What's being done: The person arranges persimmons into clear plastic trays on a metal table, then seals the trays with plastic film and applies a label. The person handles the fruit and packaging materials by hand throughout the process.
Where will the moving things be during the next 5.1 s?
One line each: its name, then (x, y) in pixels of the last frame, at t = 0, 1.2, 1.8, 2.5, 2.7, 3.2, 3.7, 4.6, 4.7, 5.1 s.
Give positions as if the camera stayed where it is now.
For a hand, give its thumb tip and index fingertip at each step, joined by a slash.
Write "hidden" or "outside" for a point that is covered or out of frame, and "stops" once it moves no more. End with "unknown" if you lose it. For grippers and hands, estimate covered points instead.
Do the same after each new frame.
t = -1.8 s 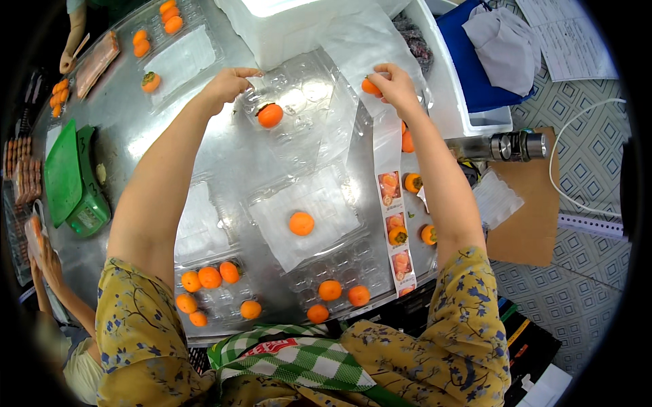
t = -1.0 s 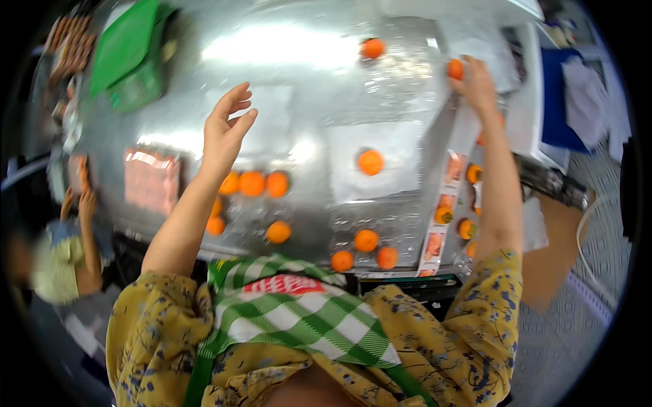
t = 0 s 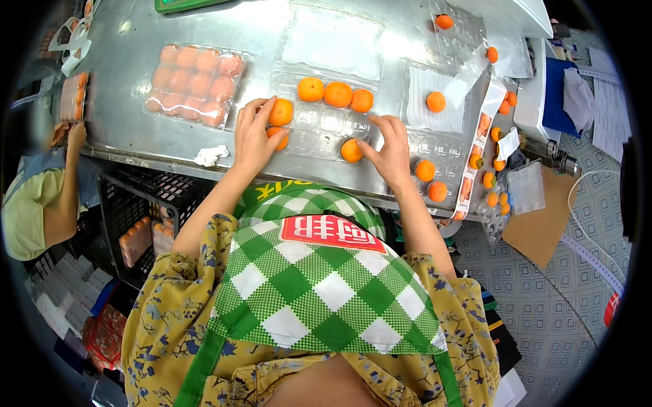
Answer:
clear clamshell tray full of persimmons: (196, 83) (183, 86) (197, 81) (206, 94) (185, 98) (175, 101) stops
orange persimmon: hidden hidden (246, 60) (246, 60) (246, 60) (243, 59) (237, 51) (196, 96) (194, 101) (239, 50)
left hand: (283, 130)/(276, 99) (131, 97)/(136, 91) (159, 107)/(164, 97) (147, 83)/(139, 75) (145, 57)/(151, 49) (145, 59)/(149, 52) (145, 67)/(146, 58) (187, 100)/(208, 76) (180, 99)/(213, 80) (184, 101)/(198, 88)
right hand: (363, 141)/(373, 118) (245, 107)/(220, 78) (286, 5)/(285, 5) (255, 15)/(258, 9) (256, 41)/(264, 22) (241, 66)/(247, 47) (240, 43)/(244, 38) (213, 82)/(218, 69) (207, 105)/(202, 76) (241, 68)/(243, 42)

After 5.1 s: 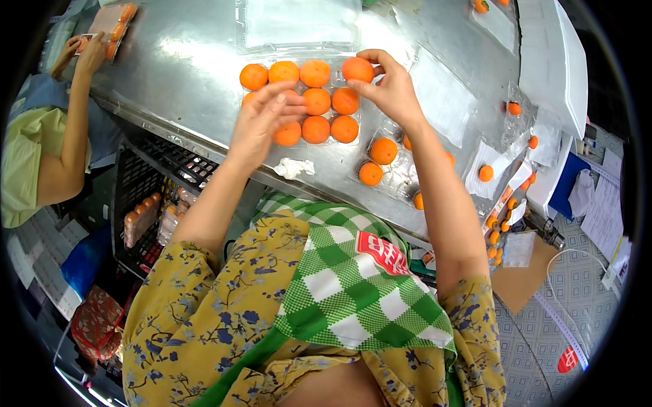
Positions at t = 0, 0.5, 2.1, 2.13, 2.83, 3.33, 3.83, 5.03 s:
orange persimmon: (358, 70) (346, 72) stops
orange persimmon: (345, 101) (345, 101) (329, 122) (331, 123) (326, 139) (371, 101) (347, 100) (345, 99)
left hand: (284, 95)/(294, 85) (260, 129)/(257, 114) (331, 145)/(322, 99) (331, 146)/(322, 101) (299, 117)/(334, 141) (231, 113)/(241, 110) (264, 150)/(252, 127) (290, 148)/(282, 122)
right hand: (349, 87)/(356, 61) (341, 80)/(351, 57) (326, 132)/(338, 102) (325, 132)/(337, 103) (331, 147)/(317, 116) (365, 107)/(372, 88) (339, 110)/(355, 88) (352, 135)/(359, 122)

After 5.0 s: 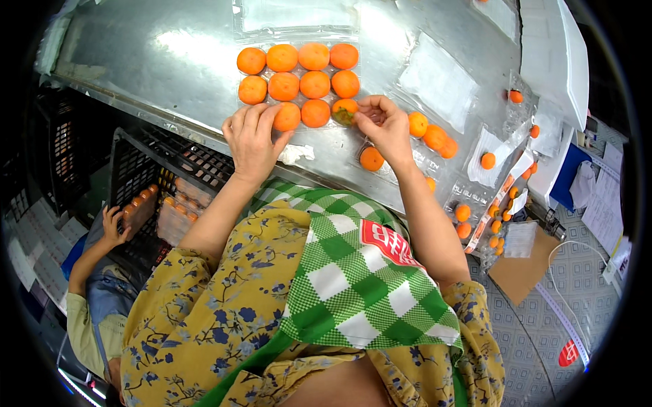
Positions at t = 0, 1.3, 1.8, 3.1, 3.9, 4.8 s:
orange persimmon: (345, 112) (330, 127) (345, 115) (346, 110) (346, 110) hidden
left hand: (288, 133)/(280, 107) (332, 145)/(322, 108) (245, 57)/(237, 39) (253, 101)/(229, 76) (240, 114)/(238, 120) (214, 89)/(220, 89)
right hand: (351, 119)/(359, 106) (341, 145)/(339, 111) (353, 130)/(352, 103) (333, 125)/(328, 131) (356, 94)/(360, 100) (345, 66)/(350, 60)

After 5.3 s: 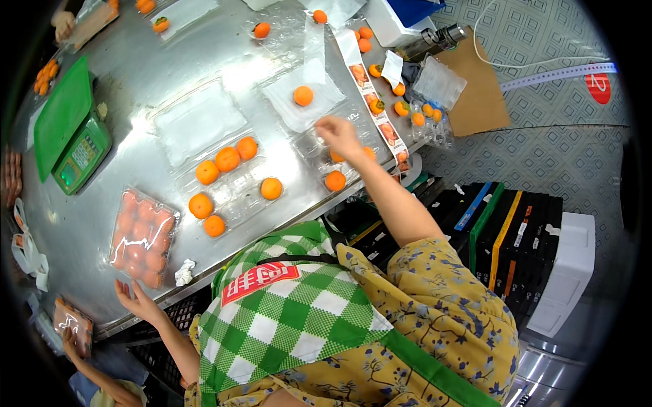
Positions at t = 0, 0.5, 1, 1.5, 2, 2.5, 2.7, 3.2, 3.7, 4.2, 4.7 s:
persimmon with green calyx: (377, 106) (371, 109) (373, 112) (383, 130) (389, 145) (393, 138) stops
long strip of fruit labels: (367, 90) (367, 90) (353, 88) (353, 79) (353, 79) (373, 78) (370, 79) (369, 85) (360, 90) (364, 101) (364, 101)
persimmon picture label sticker: hidden hidden hidden (330, 26) (328, 19) (370, 40) (369, 46) (369, 54) (415, 111) (272, 191) (161, 242)
left hand: (130, 280)/(117, 278) (318, 95)/(313, 90) (350, 69)/(343, 71) (332, 37)/(329, 39) (332, 26)/(330, 29) (371, 46)/(370, 41) (373, 34)/(371, 40) (363, 36)/(365, 43) (350, 41)/(338, 53) (250, 188)/(245, 189) (155, 259)/(157, 264)
right hand: (317, 131)/(318, 128) (365, 118)/(373, 101) (365, 123)/(375, 108) (379, 139)/(385, 124) (388, 155)/(392, 136) (384, 34)/(390, 24) (379, 38)/(383, 28) (380, 48)/(382, 42) (414, 82)/(414, 81) (258, 171)/(260, 164) (172, 233)/(185, 234)

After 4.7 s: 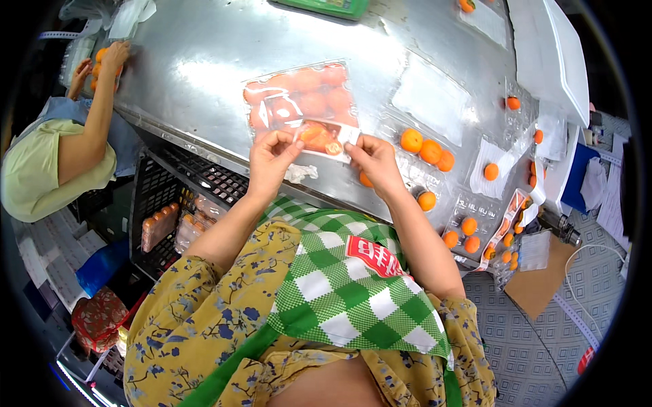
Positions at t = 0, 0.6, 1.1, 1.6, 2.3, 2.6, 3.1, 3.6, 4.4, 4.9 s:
clear clamshell tray full of persimmons: (300, 104) (300, 104) (300, 104) (305, 107) (314, 114) (315, 119) (370, 126) (462, 200) (430, 371) (351, 374)
persimmon picture label sticker: (326, 138) (313, 114) (310, 115) (306, 114) (309, 115) (307, 108) hidden hidden (421, 357) hidden
left hand: (301, 142)/(296, 147) (295, 132)/(287, 135) (292, 130)/(285, 134) (289, 131)/(279, 137) (314, 93)/(306, 62) (316, 91)/(306, 69) (381, 120)/(410, 156) (455, 212)/(454, 237) (427, 355)/(458, 338) (442, 321)/(452, 314)
right hand: (345, 146)/(352, 159) (336, 115)/(346, 116) (332, 113)/(342, 116) (329, 112)/(341, 113) (334, 163)/(332, 165) (347, 145)/(338, 142) (435, 207)/(420, 184) (453, 286)/(451, 266) (410, 370)/(414, 362) (337, 379)/(347, 377)

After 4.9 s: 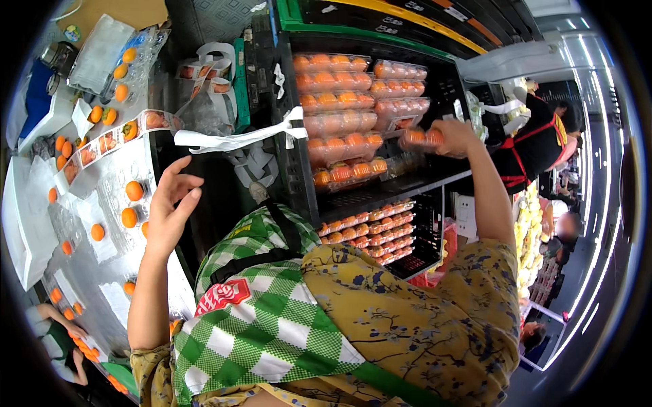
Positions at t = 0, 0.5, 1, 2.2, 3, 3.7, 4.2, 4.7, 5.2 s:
clear clamshell tray with six persimmons: (143, 300) (143, 300) (143, 300) (166, 315) (199, 359) (193, 359) stops
clear clamshell tray full of persimmons: (332, 368) (332, 368) (332, 368) (332, 368) (332, 368) (338, 370) (336, 361) outside (149, 326)
left hand: (198, 191)/(190, 160) (201, 213)/(195, 197) (183, 291)/(179, 280) (210, 330)/(206, 327) (239, 362)/(238, 363) (337, 343)/(342, 356) (342, 344)/(341, 353) (322, 403)/outside (170, 334)/(159, 336)
right hand: (441, 152)/(434, 131) (421, 134)/(413, 116) (352, 26)/(345, 9) (172, 284)/(155, 272) (181, 333)/(169, 336) (160, 321)/(152, 334) (167, 324)/(159, 334) (205, 338)/(195, 344) (115, 257)/(126, 262)

